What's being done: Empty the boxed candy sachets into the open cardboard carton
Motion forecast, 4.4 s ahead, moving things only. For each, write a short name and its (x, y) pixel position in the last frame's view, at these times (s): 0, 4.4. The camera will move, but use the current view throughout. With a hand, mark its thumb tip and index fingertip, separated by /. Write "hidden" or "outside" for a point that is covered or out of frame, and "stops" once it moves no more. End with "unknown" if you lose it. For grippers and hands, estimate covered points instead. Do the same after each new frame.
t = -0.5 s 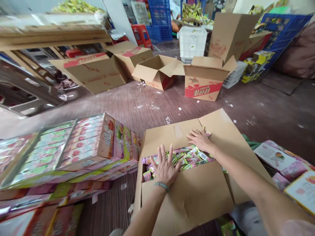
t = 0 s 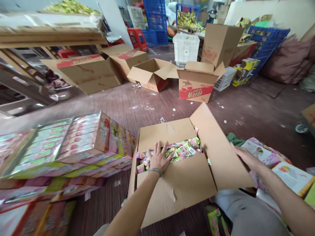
cardboard carton full of candy sachets: (175, 164) (183, 143)
left hand: (172, 151)/(166, 142) (181, 167)/(181, 154)
right hand: (229, 145)/(220, 150) (213, 154)/(212, 150)

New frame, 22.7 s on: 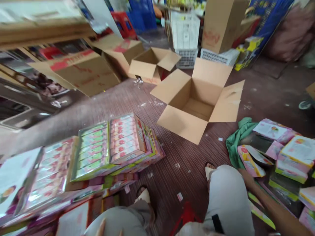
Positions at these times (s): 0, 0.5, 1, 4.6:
empty cardboard carton with red print: (194, 104) (196, 103) (210, 117) (199, 166)

